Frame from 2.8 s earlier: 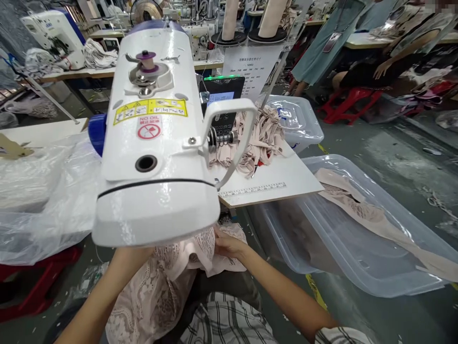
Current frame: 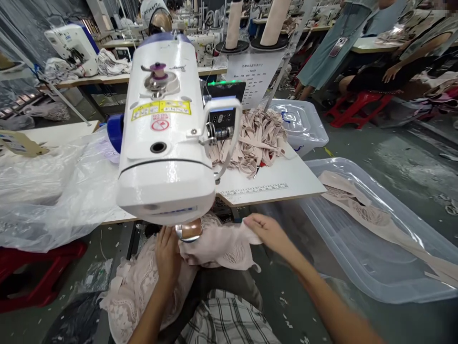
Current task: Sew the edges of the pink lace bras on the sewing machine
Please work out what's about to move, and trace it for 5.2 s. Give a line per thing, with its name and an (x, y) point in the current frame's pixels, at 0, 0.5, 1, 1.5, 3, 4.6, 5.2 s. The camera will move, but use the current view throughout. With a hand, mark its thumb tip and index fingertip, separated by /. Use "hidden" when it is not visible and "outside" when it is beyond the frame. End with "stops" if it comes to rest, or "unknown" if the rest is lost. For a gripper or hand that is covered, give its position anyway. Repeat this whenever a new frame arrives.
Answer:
pink lace bra: (218, 245) (214, 248) (212, 252) (212, 252) hidden hidden hidden
pink lace bra: hidden (158, 281) (150, 331) (213, 297) (196, 257) (199, 248) (196, 253)
left hand: (177, 241)/(180, 226) (144, 290)/(143, 281) (125, 342)/outside (192, 278)/(189, 288) (170, 226)/(158, 241) (177, 222)/(174, 222) unknown
right hand: (245, 219)/(248, 229) (211, 248)/(213, 231) (174, 330)/(167, 285) (242, 339)/(213, 292) (208, 271)/(195, 252) (198, 224)/(208, 229) (202, 221)/(203, 215)

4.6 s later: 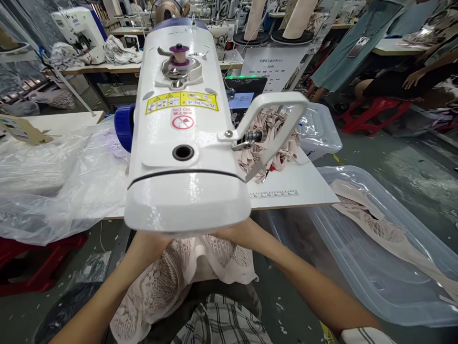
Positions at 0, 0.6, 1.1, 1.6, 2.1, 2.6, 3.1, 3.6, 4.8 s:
pink lace bra: (204, 256) (200, 261) (196, 254) (215, 247) (213, 287) (200, 263) (203, 256) (207, 252) hidden
right hand: (205, 230)/(215, 235) (209, 226)/(209, 220) (219, 243)/(209, 232) (251, 221)/(247, 218) (201, 257)/(200, 262) (199, 223)/(215, 232) (216, 228)/(230, 238) (225, 232)/(232, 243) unknown

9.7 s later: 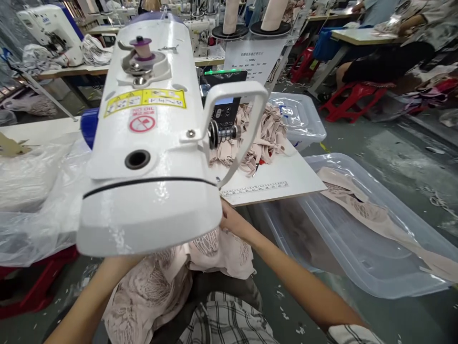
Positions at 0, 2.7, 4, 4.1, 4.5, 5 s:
pink lace bra: (195, 255) (208, 254) (220, 251) (220, 251) (220, 251) hidden
pink lace bra: hidden hidden (132, 327) (150, 329) (212, 330) (210, 280)
right hand: (211, 218)/(205, 203) (226, 235)/(228, 242) (184, 329)/(179, 279) outside outside (203, 246)/(219, 257)

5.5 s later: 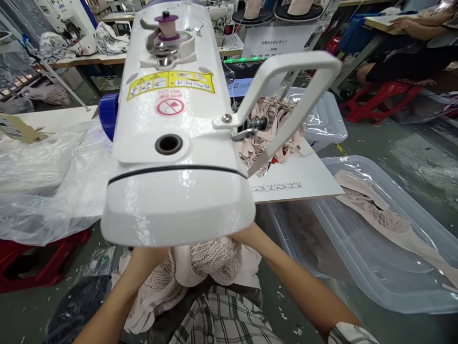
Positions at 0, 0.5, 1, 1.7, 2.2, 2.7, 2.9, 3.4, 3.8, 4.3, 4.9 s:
pink lace bra: (209, 261) (205, 254) (217, 251) (199, 259) (202, 253) (198, 254) (197, 249) (207, 245) (218, 289) (201, 257) (203, 254)
left hand: (180, 227)/(172, 236) (175, 225)/(166, 241) (170, 233)/(168, 228) (190, 237)/(180, 248) (168, 213)/(169, 231) (171, 222)/(160, 234) (171, 218)/(170, 231) (175, 220)/(166, 233) (228, 316)/(227, 273) (180, 222)/(177, 230) (166, 227)/(166, 235)
right hand: (208, 224)/(208, 218) (227, 257)/(223, 265) (247, 252)/(240, 259) (212, 237)/(226, 248) (206, 221)/(214, 222) (216, 220)/(211, 203) (227, 225)/(210, 218) (238, 222)/(230, 217) (229, 317)/(224, 311) (200, 224)/(216, 233) (213, 226)/(230, 235)

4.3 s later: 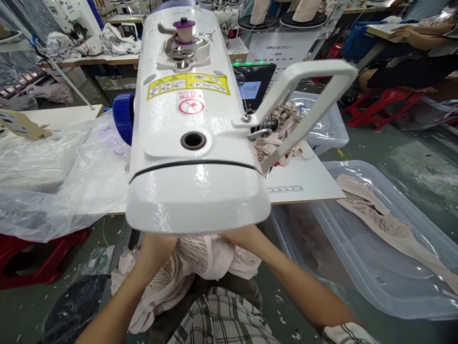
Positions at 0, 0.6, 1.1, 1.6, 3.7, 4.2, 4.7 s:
pink lace bra: (204, 256) (206, 254) (216, 253) (229, 256) (253, 236) stops
pink lace bra: hidden hidden hidden hidden (222, 291) (211, 261) (205, 258)
left hand: (184, 220)/(179, 229) (169, 226)/(169, 233) (201, 262)/(191, 239) (172, 259)/(180, 239) (214, 254)/(194, 272) (182, 222)/(175, 233) (178, 223)/(168, 235)
right hand: (204, 223)/(218, 232) (216, 225)/(232, 235) (233, 233)/(247, 244) (274, 239)/(290, 252) (219, 256)/(234, 265) (208, 218)/(219, 231) (220, 274)/(211, 258)

